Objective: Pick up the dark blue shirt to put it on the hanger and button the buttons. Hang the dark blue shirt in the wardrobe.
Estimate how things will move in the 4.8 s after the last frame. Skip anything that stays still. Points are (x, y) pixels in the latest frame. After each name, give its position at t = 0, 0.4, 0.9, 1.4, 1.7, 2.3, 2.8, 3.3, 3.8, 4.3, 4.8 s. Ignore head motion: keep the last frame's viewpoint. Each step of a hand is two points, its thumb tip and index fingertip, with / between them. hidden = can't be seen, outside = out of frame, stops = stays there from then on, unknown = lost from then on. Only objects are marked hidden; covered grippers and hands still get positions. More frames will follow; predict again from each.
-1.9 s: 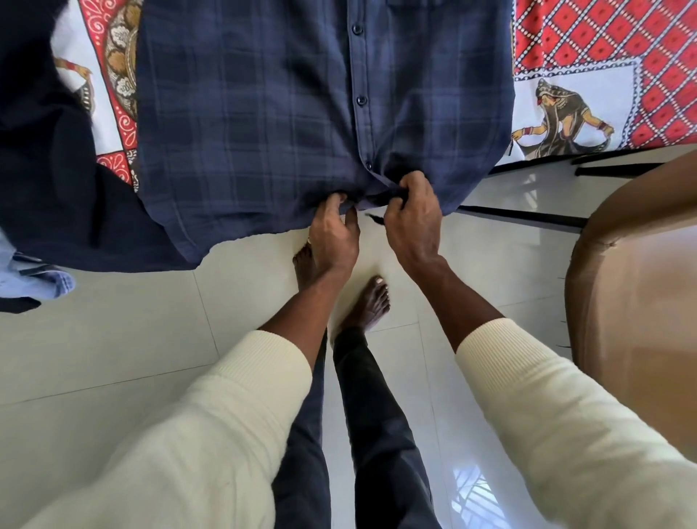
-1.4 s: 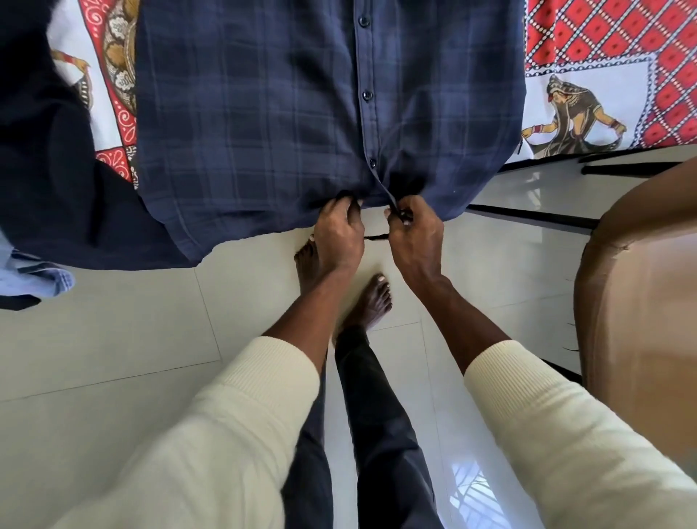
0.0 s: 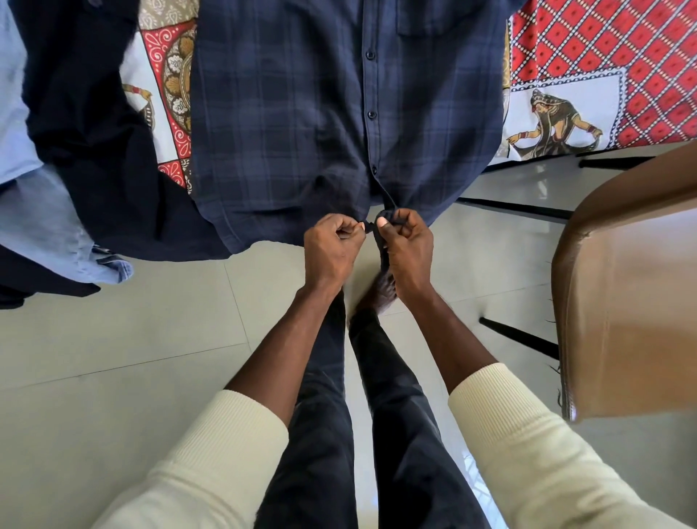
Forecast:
dark blue plaid shirt: (351, 79) (352, 77) (352, 75) (352, 74) (352, 73) (352, 72) (352, 73) (358, 50) (358, 50) (358, 50) outside
left hand: (359, 227)/(356, 233) (358, 223)/(359, 227) (350, 217)/(355, 219) (352, 213)/(361, 217) (363, 204)/(367, 209) (364, 195)/(366, 202) (362, 196)/(360, 215) (325, 137)/(330, 151) outside outside outside
right hand: (381, 220)/(384, 222) (369, 225)/(368, 221) (364, 224)/(358, 226) (363, 217)/(359, 221) (370, 215)/(367, 222) (374, 201)/(371, 209) (384, 209)/(375, 207) (408, 135)/(404, 150) outside outside outside

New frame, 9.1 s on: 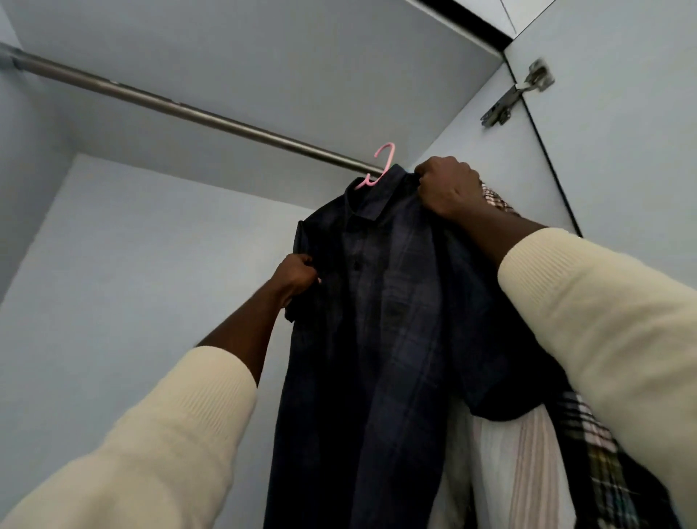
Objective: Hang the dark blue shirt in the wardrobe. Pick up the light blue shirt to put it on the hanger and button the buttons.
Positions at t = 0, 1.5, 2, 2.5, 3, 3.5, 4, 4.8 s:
dark blue plaid shirt: (376, 349) (331, 369) (427, 439) hidden hidden hidden hidden hidden
pink plastic hanger: (378, 179) (339, 191) hidden hidden hidden hidden hidden hidden
left hand: (317, 283)/(320, 273) (285, 405)/(288, 367) outside unknown
right hand: (428, 180)/(420, 182) (376, 359)/(426, 325) outside unknown

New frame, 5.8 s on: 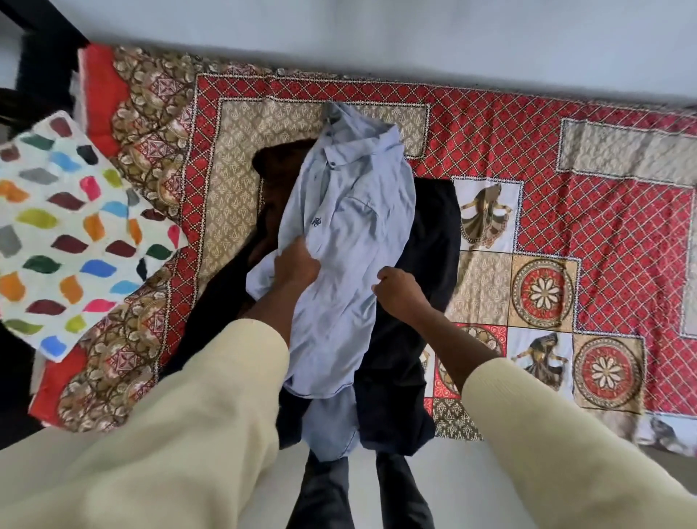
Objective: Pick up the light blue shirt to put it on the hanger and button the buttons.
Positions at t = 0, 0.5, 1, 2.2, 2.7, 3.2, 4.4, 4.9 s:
light blue shirt: (340, 251) (335, 263) (348, 280) outside outside outside outside outside
left hand: (314, 258)/(306, 245) (334, 270)/(341, 265) (350, 240)/(353, 218) unknown
right hand: (378, 287)/(381, 284) (395, 274)/(386, 271) (390, 263)/(389, 257) unknown

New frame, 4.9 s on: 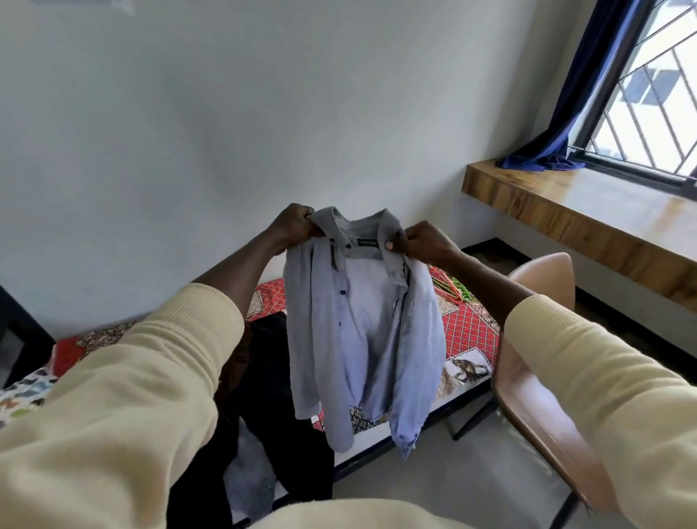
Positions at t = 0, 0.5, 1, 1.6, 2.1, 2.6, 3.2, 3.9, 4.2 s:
light blue shirt: (365, 322) (372, 305) (380, 325) (389, 341) (373, 321) (376, 343) (379, 335) stops
left hand: (324, 234)/(309, 228) (352, 214)/(335, 217) (336, 267)/(329, 268) (342, 299)/(338, 305) (341, 288)/(339, 284) (347, 334)/(348, 327) (344, 359)/(332, 357) (345, 392)/(340, 388) (342, 402)/(341, 396)
right hand: (390, 246)/(414, 256) (420, 218)/(428, 241) (449, 269)/(447, 271) (432, 300)/(431, 306) (405, 281)/(410, 282) (391, 322)/(394, 328) (386, 335)/(383, 333) (373, 373)/(372, 376) (387, 376)/(389, 382)

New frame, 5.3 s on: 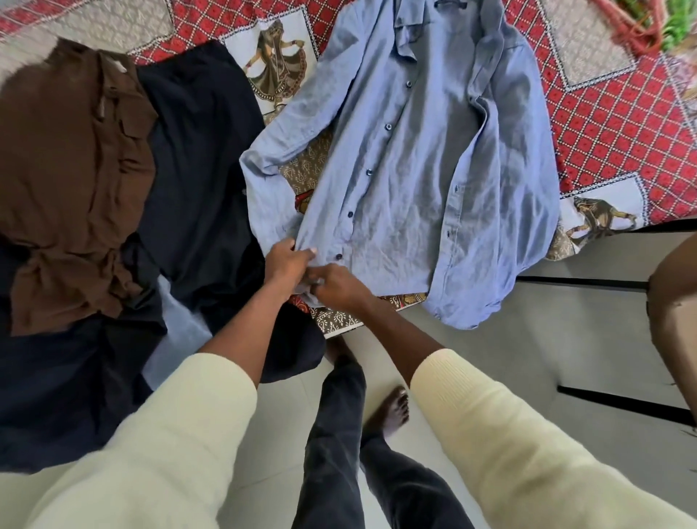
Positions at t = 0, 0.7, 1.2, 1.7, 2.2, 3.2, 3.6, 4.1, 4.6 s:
light blue shirt: (425, 158) (421, 151) (422, 151) (437, 157) (439, 162) (415, 138) (425, 122) (448, 110) (469, 52)
left hand: (316, 246)/(308, 248) (340, 285)/(328, 273) (399, 304)/(403, 302) (362, 271)/(360, 242) (334, 268)/(324, 257) (367, 119)/(355, 102) (377, 113)/(364, 114) (407, 49)/(399, 53) outside
right hand: (316, 289)/(304, 286) (343, 220)/(347, 217) (411, 213)/(416, 210) (422, 288)/(429, 287) (443, 312)/(441, 307) (416, 21)/(425, 27) outside (498, 46)/(490, 38) (642, 11)/outside

